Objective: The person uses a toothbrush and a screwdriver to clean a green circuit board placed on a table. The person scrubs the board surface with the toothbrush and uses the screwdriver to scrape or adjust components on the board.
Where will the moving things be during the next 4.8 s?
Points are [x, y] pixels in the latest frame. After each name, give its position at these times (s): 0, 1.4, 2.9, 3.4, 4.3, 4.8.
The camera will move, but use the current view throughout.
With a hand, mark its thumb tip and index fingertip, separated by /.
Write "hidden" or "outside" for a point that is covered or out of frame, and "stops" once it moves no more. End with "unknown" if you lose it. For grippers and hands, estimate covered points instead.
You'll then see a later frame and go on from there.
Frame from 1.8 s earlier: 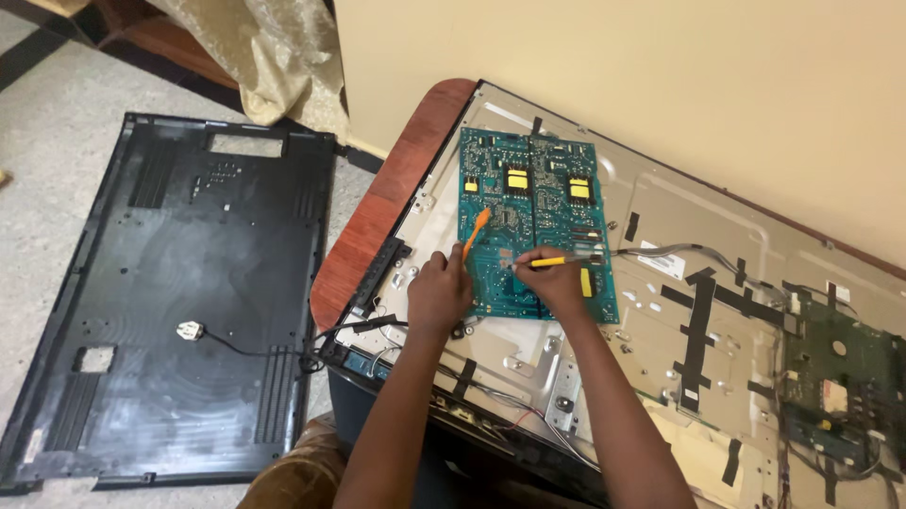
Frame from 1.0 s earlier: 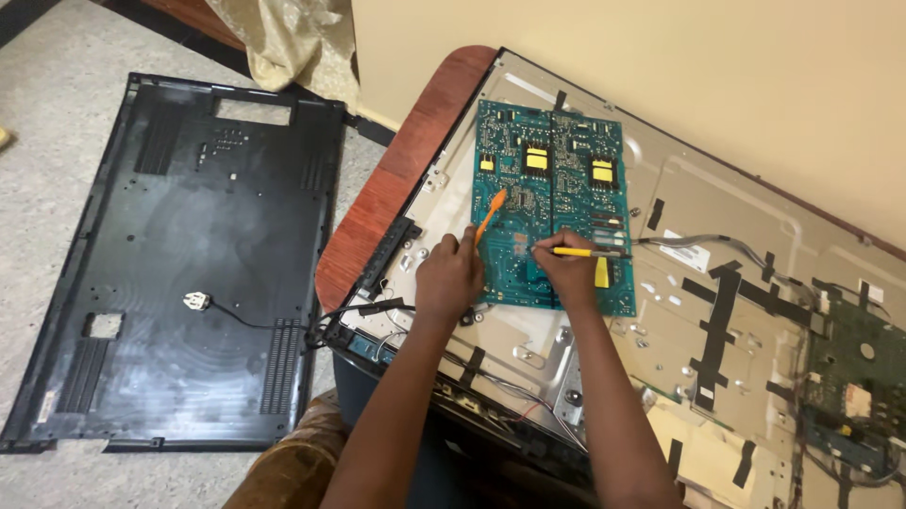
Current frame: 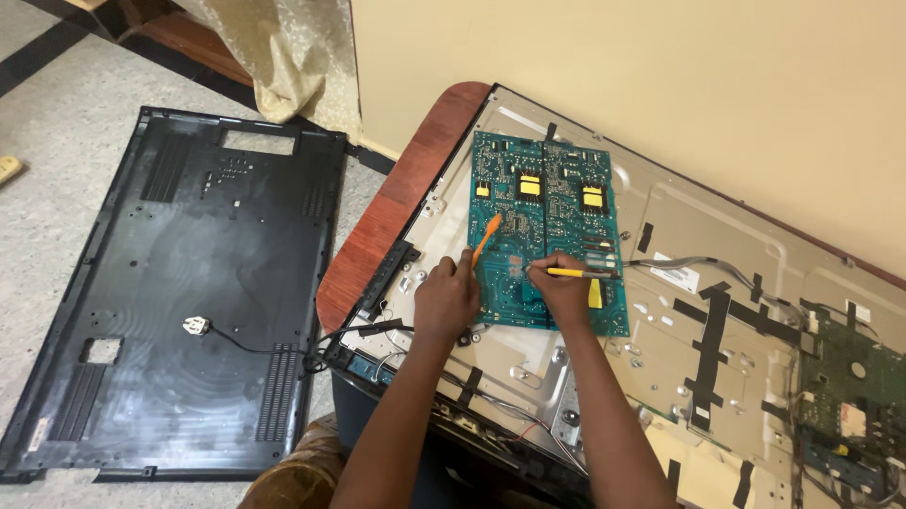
orange toothbrush: [481, 245] [482, 249] [481, 244] [482, 244] [483, 239] [504, 262]

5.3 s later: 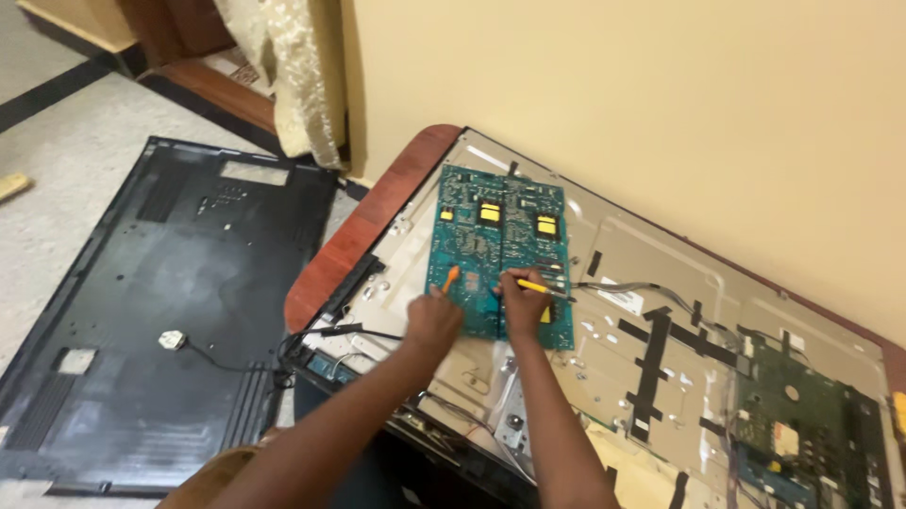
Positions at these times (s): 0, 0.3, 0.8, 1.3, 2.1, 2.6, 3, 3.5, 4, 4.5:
orange toothbrush: [446, 286] [459, 297] [447, 281] [446, 270] [451, 276] [445, 275] [451, 291] [435, 249] [437, 254] [438, 256]
yellow screwdriver: [534, 286] [530, 286] [534, 284] [525, 281] [530, 277] [534, 281] [530, 277] [507, 288] [510, 293] [511, 296]
left hand: [450, 328]/[448, 309] [448, 330]/[447, 316] [418, 284]/[421, 280] [419, 276]/[420, 270] [415, 282]/[426, 275] [412, 283]/[420, 273] [418, 293]/[425, 281] [429, 287]/[424, 260] [431, 288]/[426, 264] [434, 289]/[427, 267]
right hand: [504, 277]/[508, 277] [504, 274]/[507, 273] [503, 270]/[507, 270] [499, 269]/[503, 271] [501, 266]/[505, 266] [504, 266]/[508, 267] [505, 266]/[508, 266] [483, 284]/[485, 277] [486, 286]/[488, 283] [483, 289]/[485, 286]

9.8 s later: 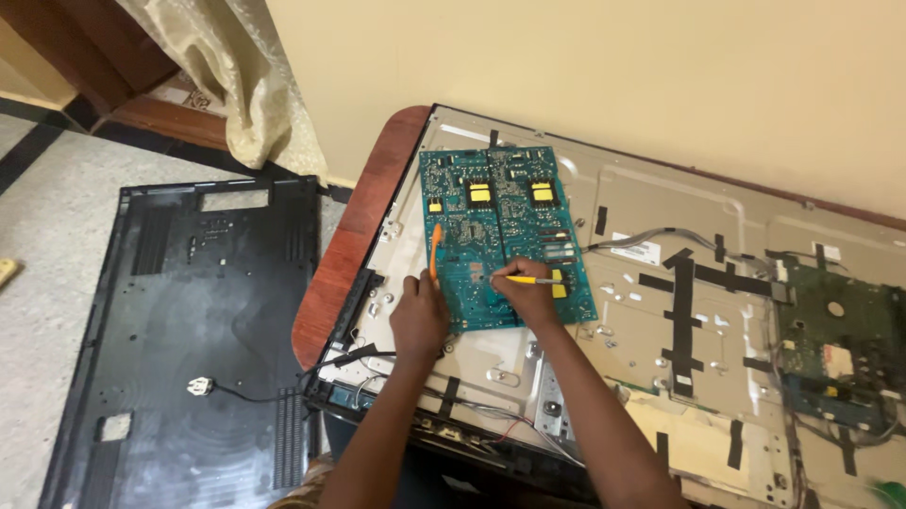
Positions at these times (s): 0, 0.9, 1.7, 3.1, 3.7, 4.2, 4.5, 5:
yellow screwdriver: [522, 279] [520, 278] [511, 280] [492, 304] [500, 304] [503, 304] [501, 304] [496, 304]

